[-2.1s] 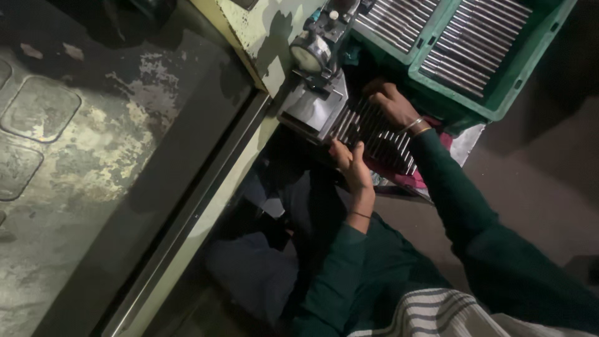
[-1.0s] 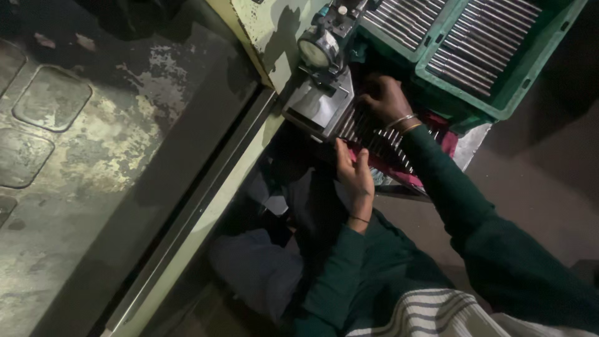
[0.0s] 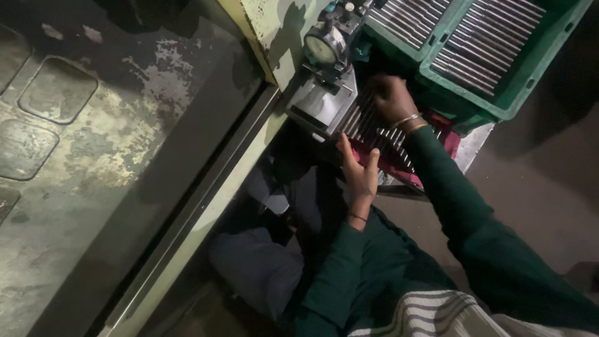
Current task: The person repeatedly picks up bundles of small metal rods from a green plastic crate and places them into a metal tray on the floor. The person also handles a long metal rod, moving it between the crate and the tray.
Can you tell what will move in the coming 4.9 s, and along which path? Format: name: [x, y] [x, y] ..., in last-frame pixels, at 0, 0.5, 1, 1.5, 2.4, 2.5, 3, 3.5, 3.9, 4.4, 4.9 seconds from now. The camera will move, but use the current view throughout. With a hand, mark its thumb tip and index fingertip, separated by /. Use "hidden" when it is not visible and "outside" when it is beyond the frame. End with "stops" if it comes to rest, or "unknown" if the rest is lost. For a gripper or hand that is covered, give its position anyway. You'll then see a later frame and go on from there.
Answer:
small handful of steel rods: hidden hidden hidden hidden [469, 61] [468, 59] [479, 65] [379, 114] [375, 113] [372, 110] [364, 108]
left hand: [378, 149]/[342, 133] [379, 152]/[346, 131] [364, 159]/[350, 143] [371, 163]/[341, 144] [323, 164]/[323, 154] [323, 165]/[324, 154] [321, 168]/[325, 158] [320, 168]/[323, 156] [322, 169]/[325, 157] [321, 168]/[325, 157] [329, 168]/[332, 156]
right hand: [377, 95]/[369, 85] [358, 102]/[371, 83] [392, 92]/[389, 76] [465, 46]/[461, 46] [429, 74]/[461, 67] [427, 71]/[464, 73] [450, 59]/[456, 81] [379, 109]/[369, 113] [376, 108]/[368, 108] [391, 112]/[387, 101] [380, 94]/[381, 81]

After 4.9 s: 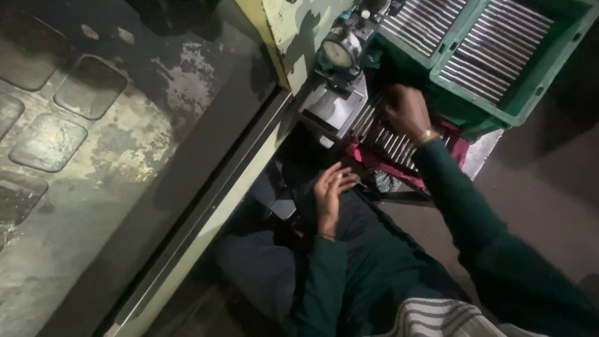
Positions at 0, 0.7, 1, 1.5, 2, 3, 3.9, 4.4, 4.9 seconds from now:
sliding machine door with steel handle: [91, 87] [91, 87] [91, 87] [91, 87] [91, 87] [91, 87] [39, 128] outside outside
short steel rod: hidden hidden hidden hidden [359, 119] [354, 138] [321, 194] [279, 198] [284, 179]
left hand: [336, 173]/[340, 161] [367, 151]/[347, 133] [362, 157]/[347, 139] [371, 156]/[350, 138] [365, 162]/[349, 148] [140, 163]/[102, 125] outside outside outside
right hand: [387, 104]/[389, 92] [384, 96]/[378, 88] [388, 95]/[380, 86] [389, 100]/[384, 91] [394, 109]/[392, 97] [346, 162]/[368, 110] [333, 193]/[317, 182] [281, 209]/[268, 148] [298, 185]/[267, 141]

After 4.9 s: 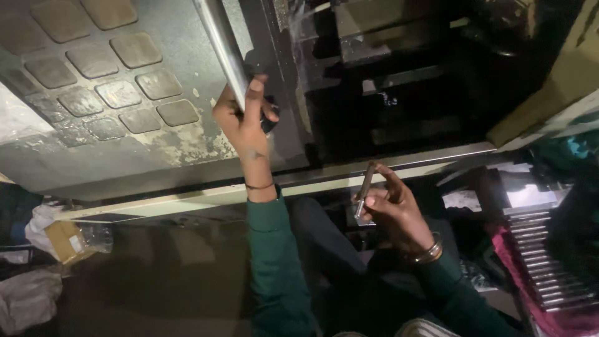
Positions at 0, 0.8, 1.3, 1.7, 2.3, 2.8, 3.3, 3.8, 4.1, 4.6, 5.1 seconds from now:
sliding machine door with steel handle: [178, 112] [160, 104] [156, 122] [157, 120] [164, 124] [164, 124] [152, 130] [184, 123] [214, 123] [285, 103] [277, 107]
short steel rod: [364, 192] [363, 137] [345, 97] [336, 54] [353, 14] [312, 30] hidden hidden hidden hidden hidden
short machined steel rod: hidden hidden hidden hidden [325, 30] [323, 52] [323, 57] [481, 87] [540, 117] [480, 200] [439, 258]
left hand: [254, 79]/[261, 80] outside outside outside outside outside outside [270, 42]/[259, 4] [279, 72]/[277, 43] [342, 45]/[340, 39] [327, 45]/[322, 29]
right hand: [368, 200]/[372, 162] [375, 139]/[375, 121] [350, 88]/[348, 89] [343, 44]/[340, 46] outside [313, 36]/[333, 19] [310, 51]/[325, 24] [464, 87]/[481, 55] [502, 91]/[565, 46] [581, 216]/outside [432, 221]/[447, 214]

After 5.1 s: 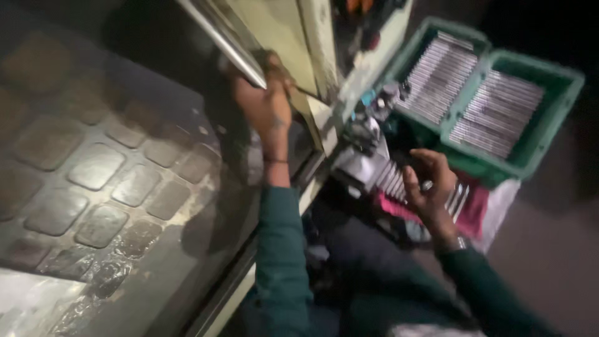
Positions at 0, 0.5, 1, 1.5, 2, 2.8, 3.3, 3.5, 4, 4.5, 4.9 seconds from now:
sliding machine door with steel handle: [195, 164] [213, 150] [215, 150] [213, 156] [205, 159] [205, 158] [228, 165] [225, 172] [237, 163] [246, 150] [247, 148]
short machined steel rod: [426, 184] [433, 173] [440, 100] [433, 91] [449, 30] hidden hidden hidden hidden hidden hidden
left hand: [272, 62]/[260, 52] [281, 59]/[243, 42] [284, 63]/[254, 45] [287, 67]/[258, 50] [268, 68]/[235, 53] [280, 63]/[250, 47] [283, 81]/[247, 65] [273, 81]/[233, 76] [284, 79]/[240, 75] [297, 71]/[254, 62] [297, 67]/[253, 58]
right hand: [405, 164]/[411, 152] [408, 158]/[422, 144] [433, 108]/[446, 95] [428, 96]/[430, 93] [449, 28]/[450, 28] [517, 135]/[518, 127] [541, 66]/[558, 65] [536, 65]/[560, 65] [535, 65]/[559, 49] [560, 63]/[592, 52] [522, 76]/[530, 69]

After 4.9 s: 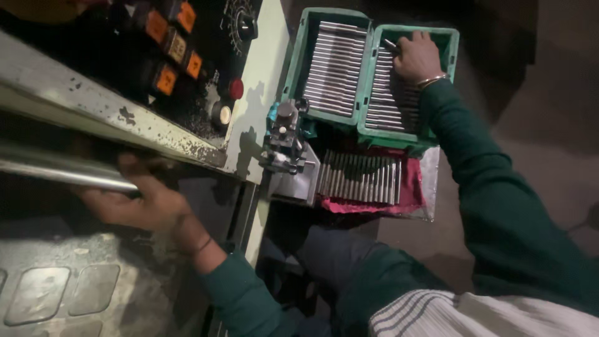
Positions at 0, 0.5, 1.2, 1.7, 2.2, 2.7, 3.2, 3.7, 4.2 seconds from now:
sliding machine door with steel handle: [94, 288] [95, 283] [86, 276] [91, 271] [89, 269] [93, 268] [93, 274] [92, 276] [90, 280]
large bundle of steel rods: hidden [392, 94] [386, 104] [388, 102] [389, 104] [389, 108] [392, 112] stops
left hand: [127, 161]/[67, 163] [130, 152]/[75, 150] [134, 133]/[73, 131] [136, 129]/[84, 123] [136, 128]/[89, 119] [138, 131]/[90, 121] [138, 137]/[86, 130] [135, 143]/[85, 134] [130, 143]/[82, 136]
right hand: [398, 58]/[402, 50] [388, 82]/[394, 69] [384, 138]/[392, 96] [391, 134]/[398, 101] [396, 130]/[403, 107] [388, 129]/[409, 123] [400, 138]/[414, 127] [403, 132]/[414, 126] [408, 132]/[412, 125]

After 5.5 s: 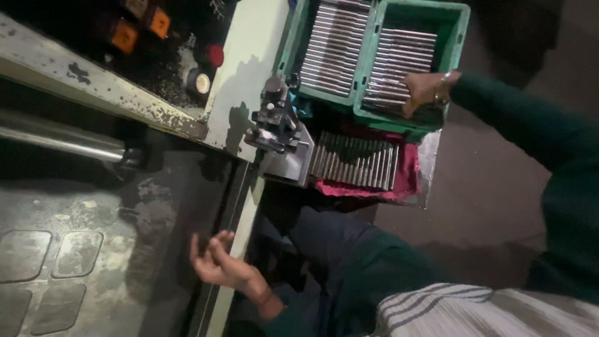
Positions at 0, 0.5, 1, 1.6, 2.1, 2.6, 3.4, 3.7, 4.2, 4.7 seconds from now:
large bundle of steel rods: [395, 91] [399, 77] [354, 172] [315, 257] [314, 268] [309, 272] [318, 261] [323, 246] [373, 178] [369, 155]
left hand: [209, 240]/[195, 233] [264, 250]/[255, 242] [323, 216]/[336, 199] [268, 248]/[285, 215] [264, 252]/[281, 218] [263, 271]/[264, 264] [284, 256]/[302, 227] [300, 248]/[315, 227] [341, 212]/[345, 201] [334, 195]/[340, 185]
right hand: [405, 114]/[405, 102] [398, 102]/[397, 82] [345, 208]/[338, 169] [285, 251]/[280, 225] [276, 251]/[277, 225] [275, 254]/[279, 226] [294, 285]/[289, 252] [307, 276]/[299, 242] [366, 178]/[364, 177] [365, 154]/[361, 155]

